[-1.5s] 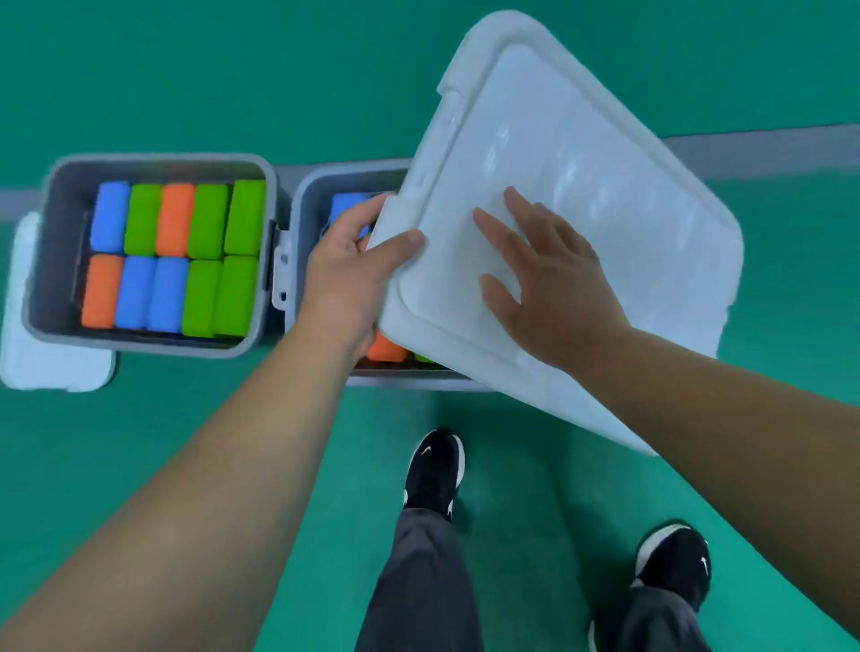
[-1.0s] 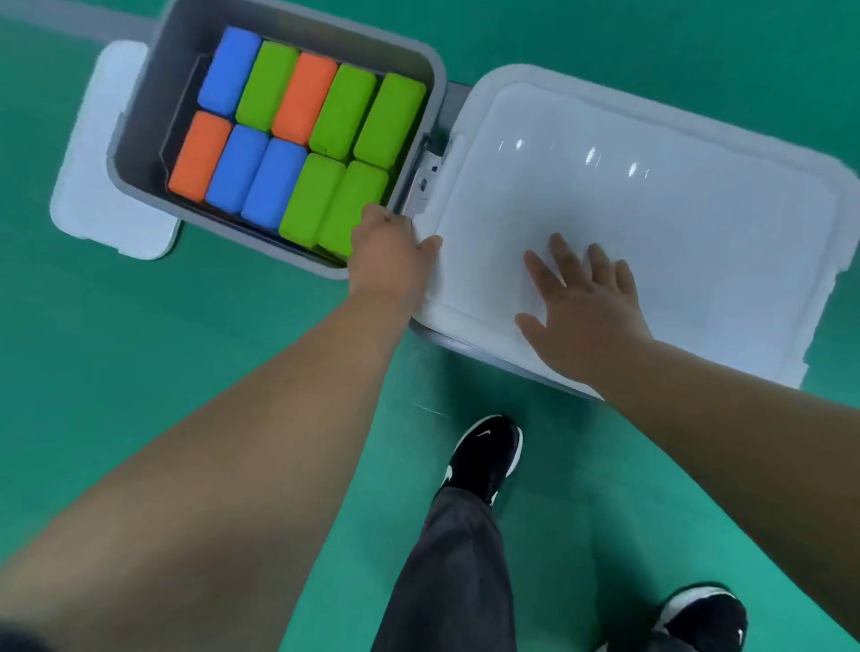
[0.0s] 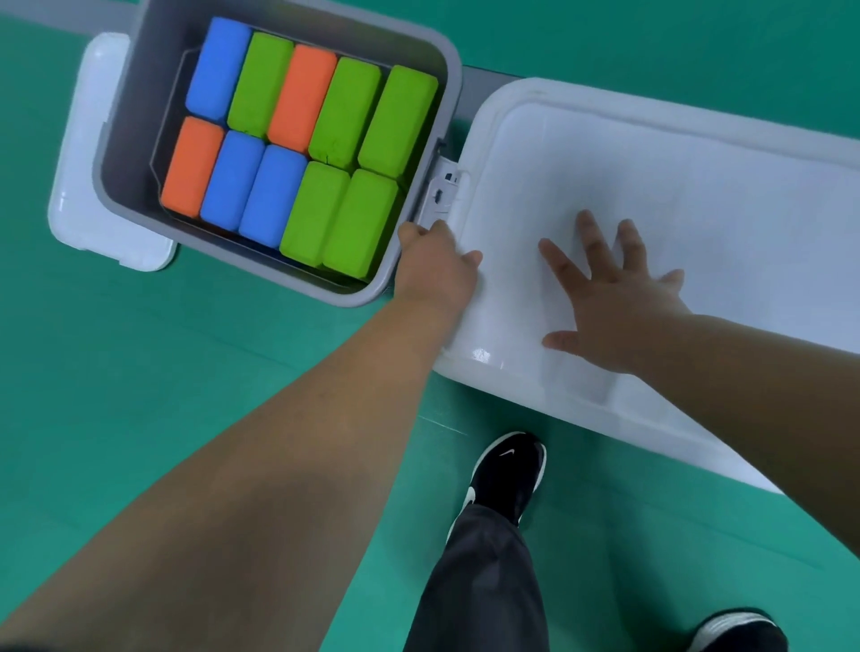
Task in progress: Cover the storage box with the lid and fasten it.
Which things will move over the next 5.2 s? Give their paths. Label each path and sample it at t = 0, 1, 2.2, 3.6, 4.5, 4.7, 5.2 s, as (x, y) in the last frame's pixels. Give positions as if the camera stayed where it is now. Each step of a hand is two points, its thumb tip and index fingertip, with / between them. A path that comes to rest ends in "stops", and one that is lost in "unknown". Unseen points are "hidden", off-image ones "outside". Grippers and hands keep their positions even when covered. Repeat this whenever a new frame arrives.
white plastic box lid: (679, 280) (691, 280) (557, 233) (648, 320) stops
left hand: (472, 250)/(445, 241) (471, 235)/(470, 228) (785, 401)/(792, 270) (212, 301)/(239, 279) outside/(3, 236) (66, 270)/(81, 262) (140, 296)/(158, 273)
right hand: (541, 338)/(549, 239) (560, 326)/(573, 226) outside (314, 111)/(335, 97) outside (15, 168)/(23, 152) (134, 227)/(135, 207)

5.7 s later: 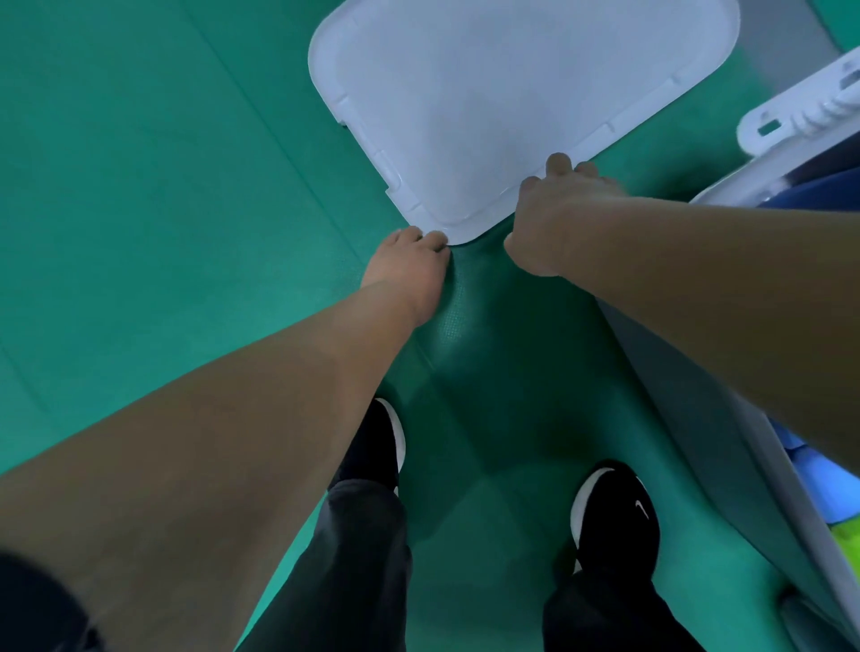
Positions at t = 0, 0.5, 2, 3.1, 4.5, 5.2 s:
white plastic box lid: (517, 74) outside outside outside outside outside
left hand: (419, 284)/(441, 258) (410, 152)/(444, 96) outside outside outside outside
right hand: (541, 235)/(546, 198) (563, 147)/(619, 19) outside outside outside outside

